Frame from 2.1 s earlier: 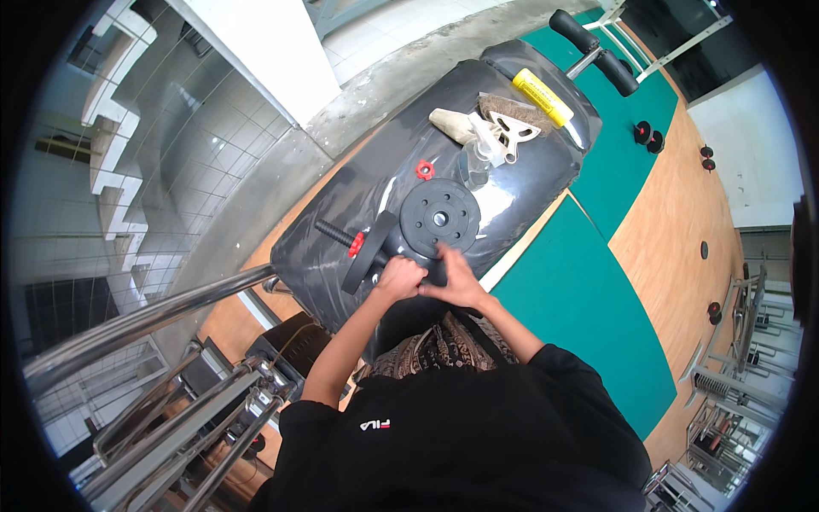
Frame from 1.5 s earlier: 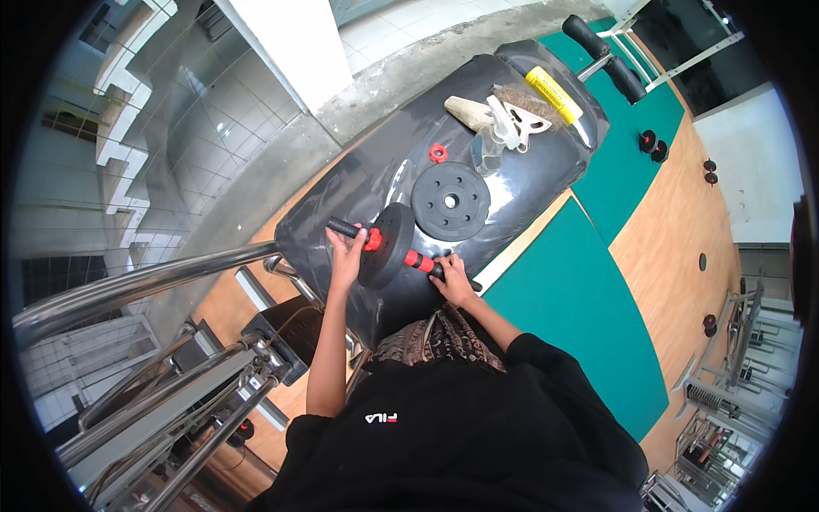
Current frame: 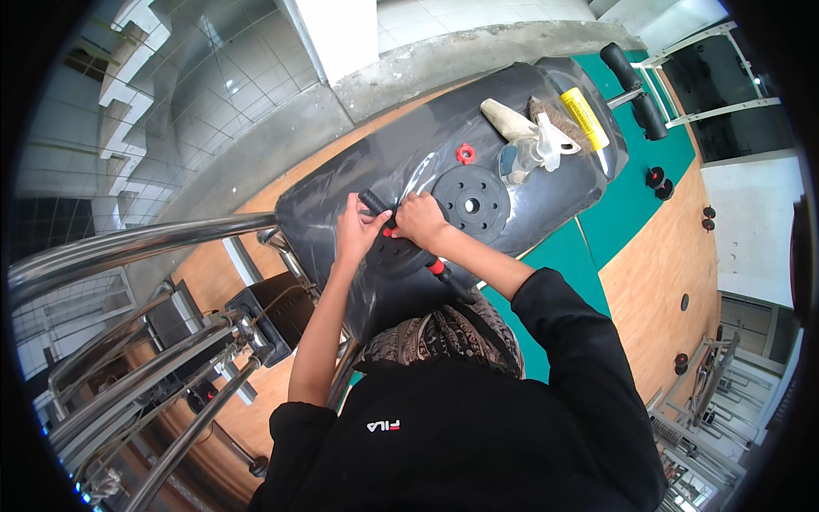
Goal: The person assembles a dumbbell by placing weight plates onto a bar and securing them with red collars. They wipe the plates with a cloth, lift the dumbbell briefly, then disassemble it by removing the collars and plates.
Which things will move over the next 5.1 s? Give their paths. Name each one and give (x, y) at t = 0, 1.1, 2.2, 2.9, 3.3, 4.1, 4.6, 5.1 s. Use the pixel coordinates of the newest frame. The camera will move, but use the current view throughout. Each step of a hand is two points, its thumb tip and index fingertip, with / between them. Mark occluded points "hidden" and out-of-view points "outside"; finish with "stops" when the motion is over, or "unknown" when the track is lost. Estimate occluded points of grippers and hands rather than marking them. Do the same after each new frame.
black weight plate: (401, 247) (414, 242) (411, 245) (411, 244) (411, 240) (411, 252) (415, 245) (419, 242)
left hand: (388, 213)/(364, 200) (388, 209)/(367, 188) (384, 214)/(370, 194) (384, 216)/(373, 196) (385, 213)/(373, 191) (347, 225)/(377, 214) (354, 224)/(377, 206) (342, 238)/(368, 223)
right hand: (394, 240)/(409, 219) (404, 238)/(412, 223) (403, 239)/(396, 221) (398, 213)/(385, 190) (401, 200)/(405, 151) (405, 217)/(405, 172) (403, 229)/(395, 185) (406, 215)/(408, 178)

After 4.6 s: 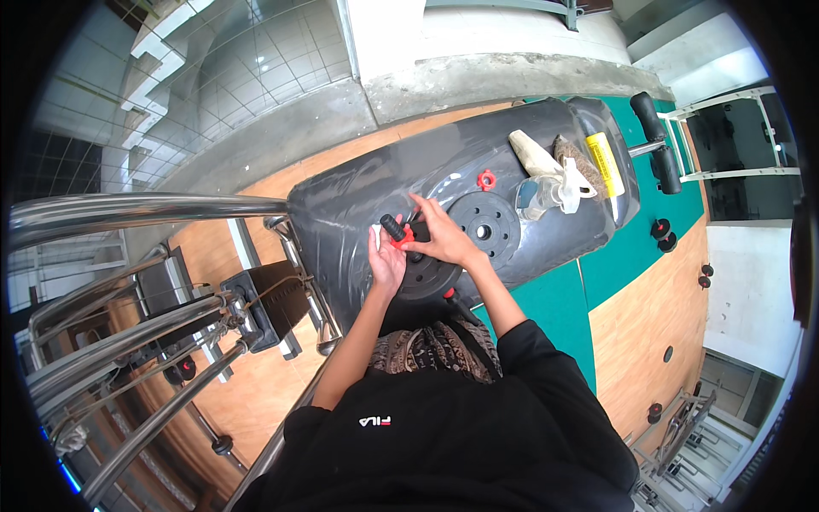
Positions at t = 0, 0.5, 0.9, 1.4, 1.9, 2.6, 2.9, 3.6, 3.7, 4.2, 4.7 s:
red dumbbell collar: (403, 236) (404, 236) (403, 233) (401, 229) (398, 226) (396, 222) (396, 223) (389, 220) (387, 218) (388, 216) (389, 209)
left hand: (366, 228)/(391, 214) (352, 240)/(379, 229) (353, 241)/(382, 228) (355, 240)/(381, 221) (356, 239)/(383, 221) (359, 237)/(389, 221) (360, 237)/(387, 217) (362, 235)/(389, 216) (363, 235)/(393, 215) (364, 236)/(397, 216) (364, 236)/(399, 218)
right hand: (413, 243)/(414, 198) (419, 230)/(427, 194) (434, 211)/(445, 178) (465, 186)/(482, 163) (427, 201)/(453, 166) (396, 243)/(376, 216) (403, 202)/(397, 172) (380, 235)/(369, 189) (382, 233)/(362, 193) (399, 206)/(393, 172) (384, 223)/(368, 206)

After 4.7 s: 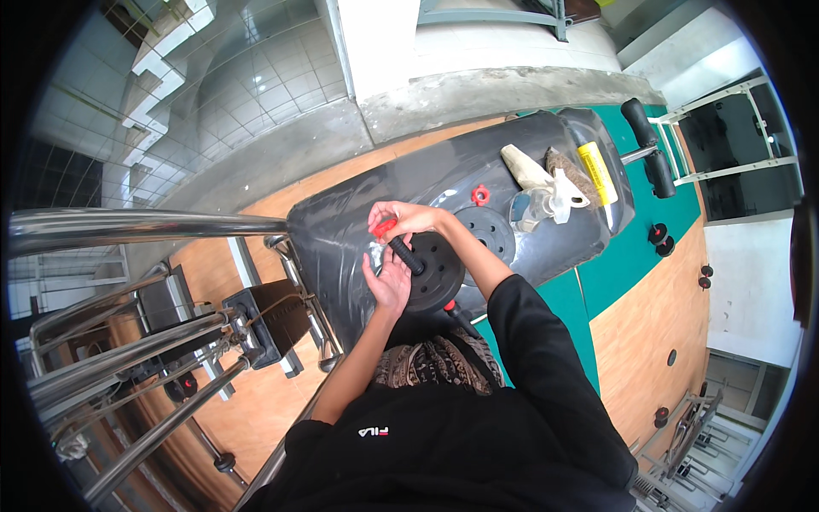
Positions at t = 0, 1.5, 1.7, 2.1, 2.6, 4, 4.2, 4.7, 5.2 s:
black dumbbell bar with red grip: (438, 292) (438, 293) (439, 295) (439, 293) (434, 284) (455, 267) (409, 249) (415, 273) (419, 262)
black weight plate: (424, 273) (422, 272) (424, 272) (425, 269) (421, 268) (398, 241) stops
red dumbbell collar: (385, 227) (509, 182) stops
left hand: (362, 253)/(396, 235) (417, 257)/(396, 235) (415, 258)/(396, 234) (413, 256)/(397, 236) (418, 303)/(411, 267) (458, 301)/(460, 274) (419, 280)/(414, 269) (430, 295)/(422, 295) (436, 285)/(416, 284)

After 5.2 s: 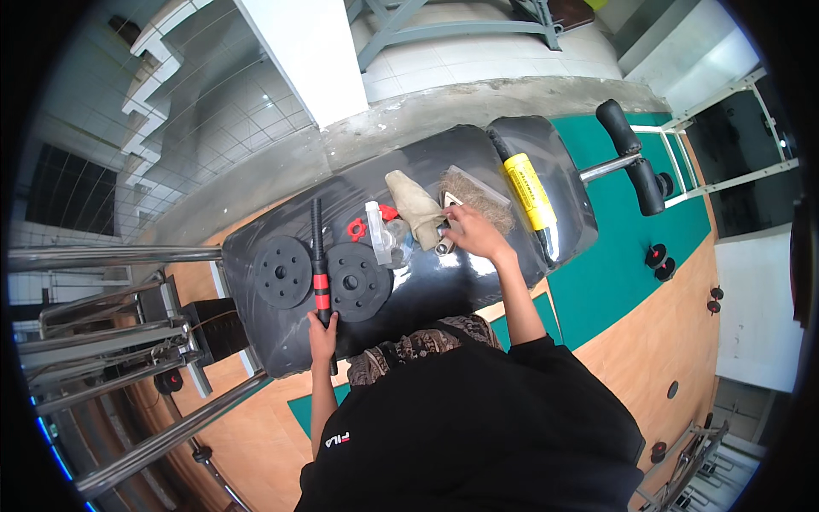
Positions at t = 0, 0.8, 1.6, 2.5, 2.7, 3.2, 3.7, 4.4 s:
clear spray bottle: (384, 241) (387, 266) (390, 342) (385, 298) (382, 291) (382, 276) (375, 263) (390, 321)
left hand: (334, 313)/(319, 311) (316, 326)/(328, 323) (322, 342)/(327, 325) (325, 338)/(325, 322) (325, 339)/(325, 322) (330, 341)/(325, 322) (334, 347)/(324, 328) (332, 346)/(314, 330)
right hand: (443, 235)/(445, 211) (369, 271)/(357, 256) (363, 361)/(360, 354) (343, 302)/(341, 298) (342, 294)/(345, 291) (332, 267)/(331, 265) (327, 239)/(330, 241) (344, 325)/(331, 317)

